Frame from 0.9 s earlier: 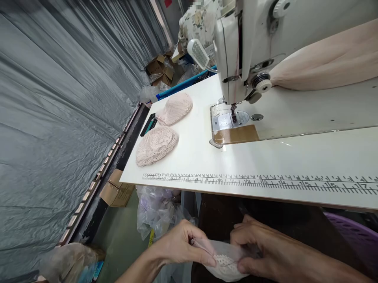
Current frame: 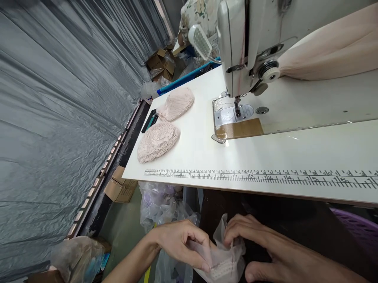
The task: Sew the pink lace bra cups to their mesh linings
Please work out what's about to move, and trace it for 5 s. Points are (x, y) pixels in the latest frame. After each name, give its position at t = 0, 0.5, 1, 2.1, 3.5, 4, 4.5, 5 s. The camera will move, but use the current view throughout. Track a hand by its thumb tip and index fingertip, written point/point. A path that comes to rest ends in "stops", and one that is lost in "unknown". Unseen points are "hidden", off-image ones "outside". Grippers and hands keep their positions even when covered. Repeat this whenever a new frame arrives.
pink lace bra cup with mesh lining: (224, 264) (221, 259) (228, 266) (227, 266) (239, 270) (241, 267) (236, 262) (229, 256)
left hand: (210, 273)/(209, 267) (213, 259)/(206, 253) (214, 270)/(209, 261) (208, 268)/(206, 264) (233, 277)/(233, 266) (234, 282)/(233, 265) (228, 280)/(230, 261) (222, 271)/(223, 254)
right hand: (245, 279)/(235, 256) (241, 261)/(248, 272) (248, 269)/(257, 274) (238, 272)/(240, 275) (252, 274)/(250, 272) (245, 269)/(249, 270) (244, 270)/(251, 273) (239, 269)/(249, 262)

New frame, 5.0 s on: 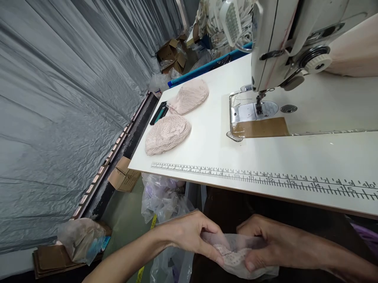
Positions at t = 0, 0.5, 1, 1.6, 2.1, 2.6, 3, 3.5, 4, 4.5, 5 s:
pink lace bra cup with mesh lining: (237, 257) (235, 251) (240, 253) (240, 254) (241, 254) (240, 248) (239, 248) (242, 249) (246, 251) (248, 253) (253, 257)
left hand: (230, 272)/(230, 254) (233, 271)/(228, 246) (231, 259)/(231, 251) (232, 262)/(232, 251) (235, 266)/(232, 251) (237, 260)/(229, 241) (233, 245)/(228, 245) (245, 267)/(243, 246) (250, 256)/(241, 252) (248, 267)/(239, 255) (248, 259)/(246, 249)
right hand: (248, 272)/(258, 265) (248, 260)/(257, 255) (254, 268)/(260, 261) (249, 259)/(258, 264) (251, 264)/(262, 262) (250, 253)/(266, 259) (251, 253)/(270, 260) (254, 254)/(268, 257) (259, 263)/(267, 258) (256, 256)/(275, 258) (262, 265)/(286, 269)

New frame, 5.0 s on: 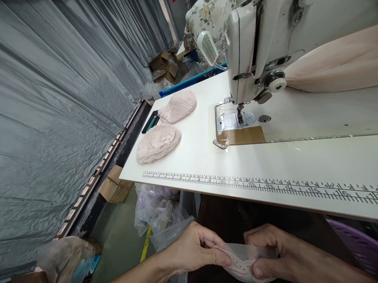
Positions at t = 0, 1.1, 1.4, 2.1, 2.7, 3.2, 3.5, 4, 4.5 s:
pink lace bra cup with mesh lining: (240, 263) (240, 263) (242, 266) (240, 265) (239, 266) (238, 264) (236, 261) (217, 225) (224, 246)
left hand: (236, 266)/(235, 256) (238, 275)/(230, 261) (243, 277)/(232, 271) (238, 272)/(230, 269) (243, 270)/(236, 268) (236, 257)/(226, 263) (229, 251)/(220, 256) (203, 223)/(207, 222) (197, 235)/(211, 235)
right hand: (248, 271)/(271, 273) (254, 271)/(267, 270) outside/(265, 279) (242, 267)/(255, 270) (236, 262)/(261, 275) (247, 270)/(262, 277) (244, 254)/(253, 264) unknown

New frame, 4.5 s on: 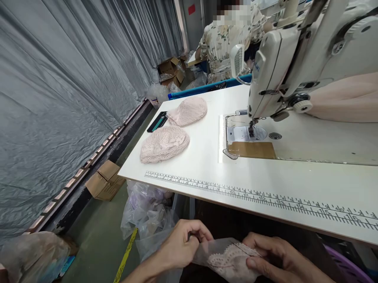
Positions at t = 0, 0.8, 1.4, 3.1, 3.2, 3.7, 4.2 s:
pink lace bra cup with mesh lining: (230, 259) (235, 274) (243, 273) (235, 275) stops
left hand: (202, 244)/(216, 246) (229, 277)/(233, 275) (231, 270)/(232, 277) outside/(229, 280) outside/(230, 277) outside/(230, 278) outside/(227, 278)

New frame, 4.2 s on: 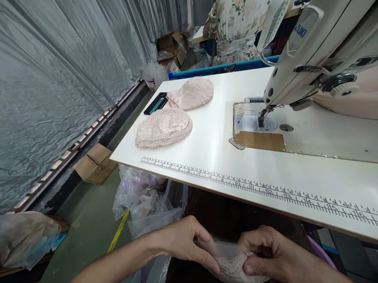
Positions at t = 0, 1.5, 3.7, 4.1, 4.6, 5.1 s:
pink lace bra cup with mesh lining: (233, 265) (233, 262) (240, 266) (242, 276) stops
left hand: (223, 279)/(223, 265) (233, 276)/(231, 267) outside/(235, 271) outside/(233, 275) outside/(238, 276) outside/(225, 282)
right hand: (238, 270)/(242, 274) (234, 267)/(243, 268) (246, 263)/(253, 270) (247, 262)/(257, 272) (254, 259)/(268, 271) (243, 279)/outside

